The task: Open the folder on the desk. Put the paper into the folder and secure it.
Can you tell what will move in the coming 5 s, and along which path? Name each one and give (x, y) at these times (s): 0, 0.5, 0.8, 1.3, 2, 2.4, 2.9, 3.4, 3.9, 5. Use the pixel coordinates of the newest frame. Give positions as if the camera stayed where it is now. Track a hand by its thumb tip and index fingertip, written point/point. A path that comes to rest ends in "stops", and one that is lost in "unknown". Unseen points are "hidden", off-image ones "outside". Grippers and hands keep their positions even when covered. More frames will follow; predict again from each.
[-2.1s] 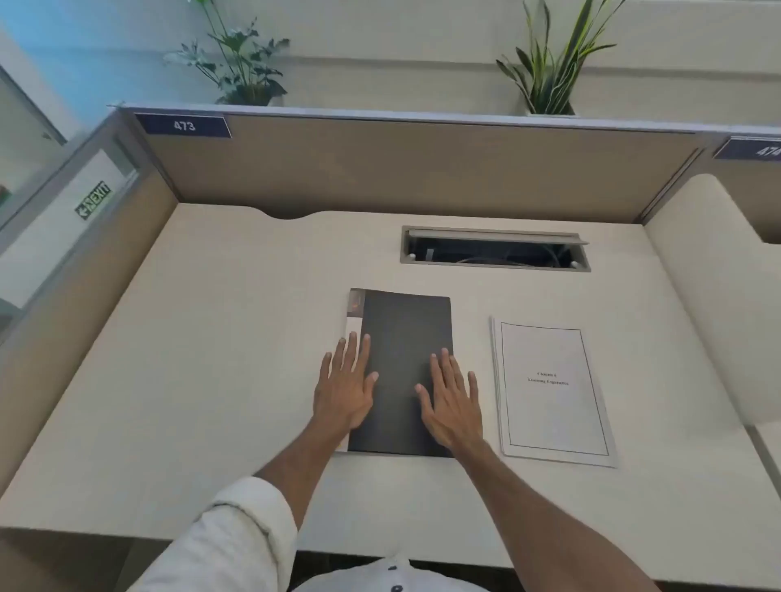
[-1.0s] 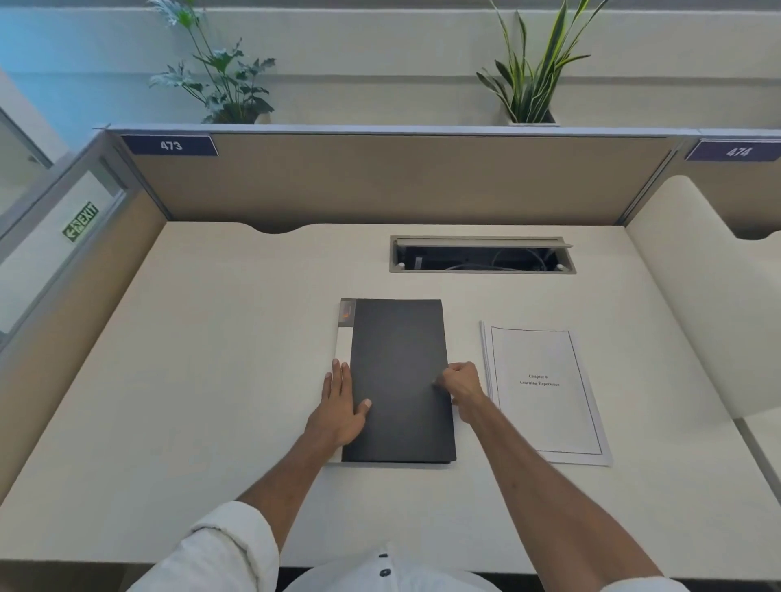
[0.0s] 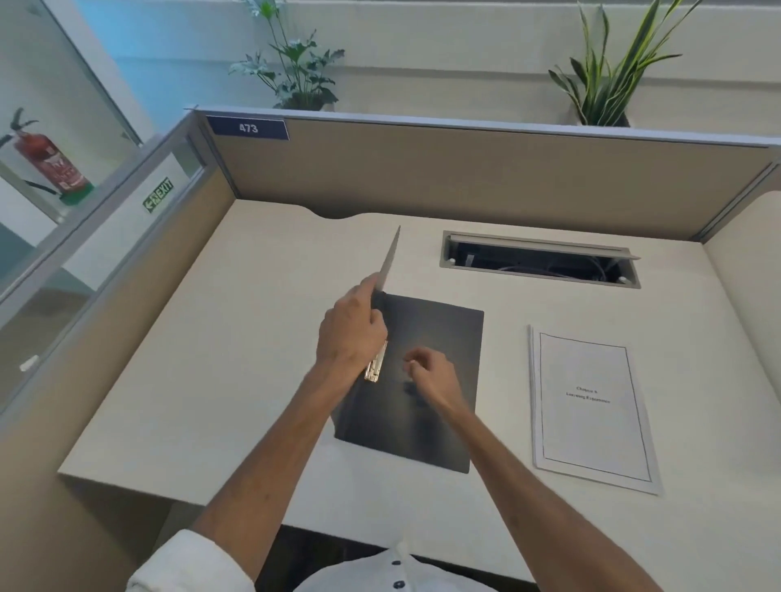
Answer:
dark gray clip folder: (403, 372) (364, 366) (371, 369) stops
left hand: (371, 308)/(373, 270) (288, 335)/(273, 288) (296, 349)/(272, 320) (304, 356)/(284, 331) (388, 372)/(377, 336) (389, 360)/(380, 337) (390, 354)/(396, 349) (398, 335)/(399, 330) (405, 336)/(400, 311) (547, 399)/(531, 392)
right hand: (414, 366)/(404, 362) (404, 403)/(406, 363) (414, 403)/(416, 362) (415, 404)/(416, 363) (425, 387)/(435, 350) (426, 385)/(434, 350) (427, 386)/(435, 351) (427, 385)/(437, 351) (438, 380)/(447, 344) (648, 419)/(656, 416)

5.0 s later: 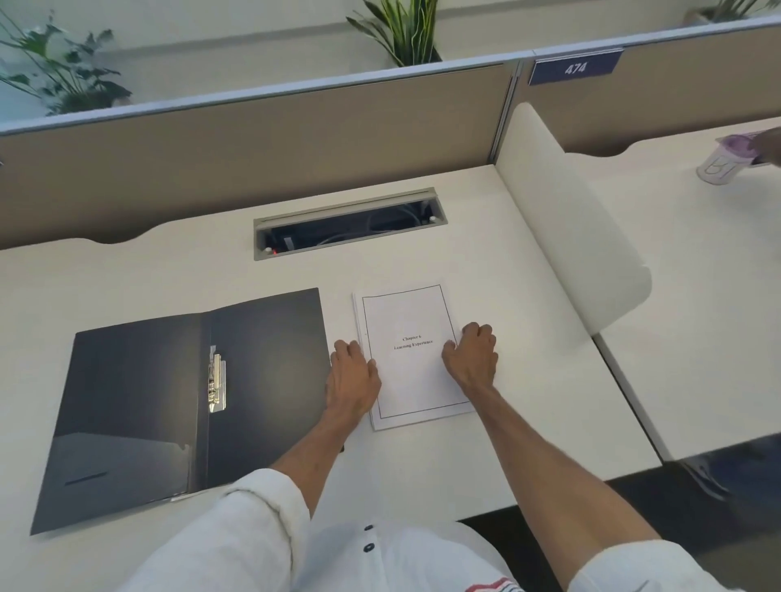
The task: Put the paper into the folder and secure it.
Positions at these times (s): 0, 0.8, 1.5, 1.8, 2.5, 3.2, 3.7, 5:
stack of white printed paper: (412, 352) (414, 349) (308, 353) (281, 374) (269, 376) stops
left hand: (368, 363)/(357, 362) (365, 359)/(356, 361) (230, 382)/(242, 371) (184, 420)/(192, 405) (196, 426)/(204, 423) (202, 433)/(209, 426) (203, 431)/(209, 426) (243, 457)/(217, 393)
right hand: (457, 348)/(466, 341) (454, 345)/(453, 335) (348, 351)/(348, 342) (320, 369)/(320, 361) (304, 358)/(319, 357) (308, 373)/(320, 364) (312, 369)/(319, 362) (256, 313)/(256, 308)

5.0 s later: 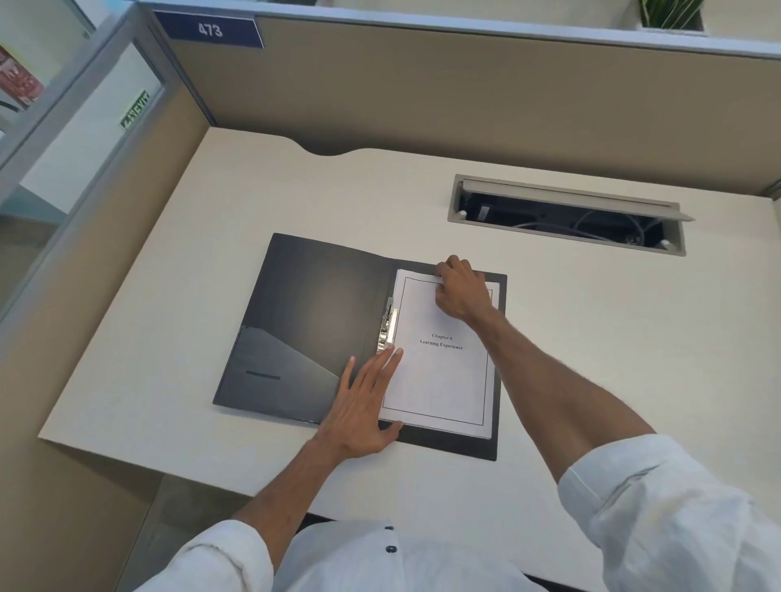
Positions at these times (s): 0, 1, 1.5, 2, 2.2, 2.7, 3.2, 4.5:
left hand: (401, 423)/(395, 352) (395, 423)/(394, 360) (381, 381)/(368, 361) (381, 392)/(376, 381) (384, 393)/(380, 381) (389, 398)/(380, 383) (387, 401)/(379, 379) (365, 365)/(354, 339)
right hand: (450, 285)/(446, 277) (437, 280)/(421, 266) (502, 350)/(499, 336) (496, 387)/(496, 377) (495, 391)/(494, 378) (500, 397)/(493, 384) (503, 397)/(494, 385) (448, 367)/(447, 332)

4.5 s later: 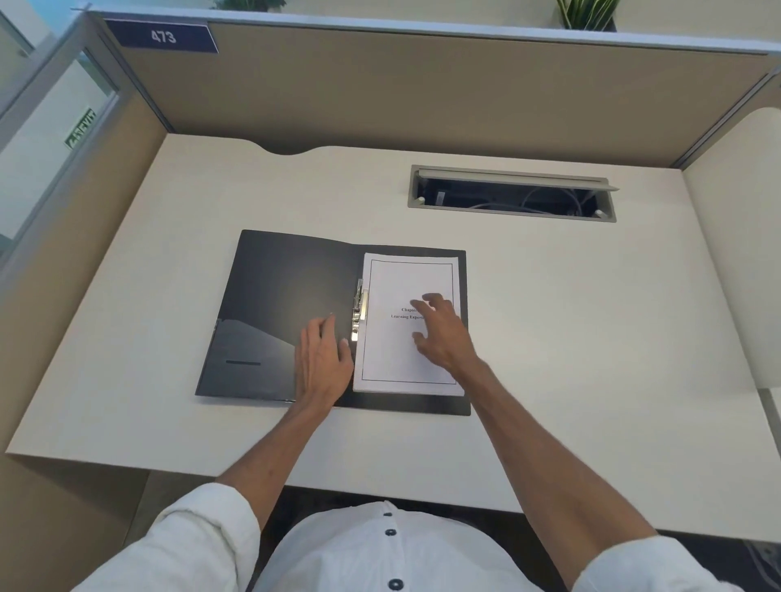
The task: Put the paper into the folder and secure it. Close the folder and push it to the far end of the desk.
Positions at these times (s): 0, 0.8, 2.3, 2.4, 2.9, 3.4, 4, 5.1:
dark gray clip folder: (343, 321) (343, 321) (343, 321) (343, 321) (343, 321) (343, 321) (343, 321) (327, 324)
left hand: (342, 339)/(330, 317) (349, 310)/(349, 279) (350, 316)/(350, 308) (352, 315)/(349, 305) (355, 331)/(337, 293) (360, 330)/(338, 296) (352, 333)/(334, 300) (201, 348)/(208, 317)
right hand: (420, 333)/(416, 302) (399, 335)/(399, 302) (401, 336)/(399, 304) (401, 336)/(399, 304) (403, 337)/(399, 305) (403, 337)/(399, 305) (404, 339)/(399, 305) (296, 359)/(293, 317)

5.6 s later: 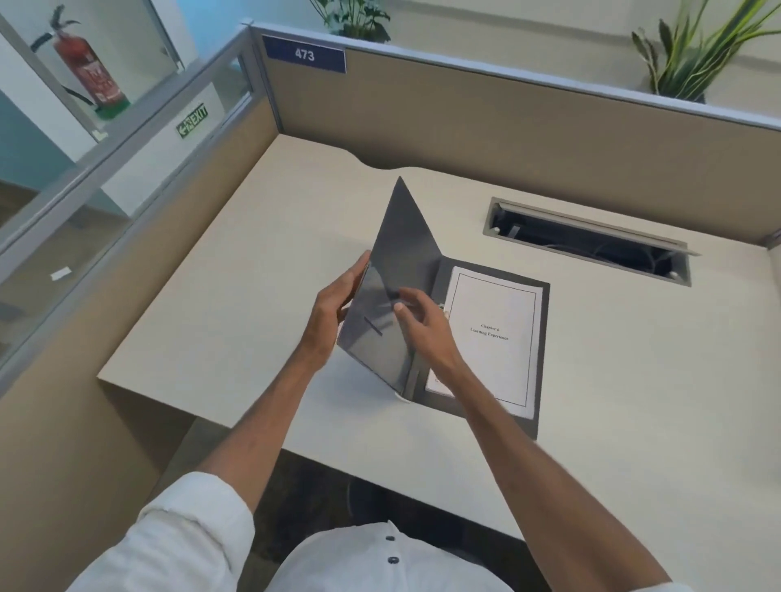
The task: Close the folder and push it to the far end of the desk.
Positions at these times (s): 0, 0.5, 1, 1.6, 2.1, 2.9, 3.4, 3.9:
dark gray clip folder: (433, 325) (502, 339) (508, 347) (501, 347) (460, 322) (421, 253) (432, 223) (432, 215)
left hand: (352, 273)/(372, 255) (489, 330)/(500, 301) (479, 368)/(483, 336) (472, 374)/(474, 337) (434, 349)/(432, 314) (395, 276)/(397, 248) (405, 243)/(408, 217) (407, 237)/(410, 210)
right hand: (397, 304)/(397, 292) (521, 298)/(497, 302) (548, 373)/(563, 360) (510, 378)/(520, 346) (463, 352)/(476, 320) (424, 281)/(436, 253) (431, 248)/(444, 224) (433, 241)/(446, 217)

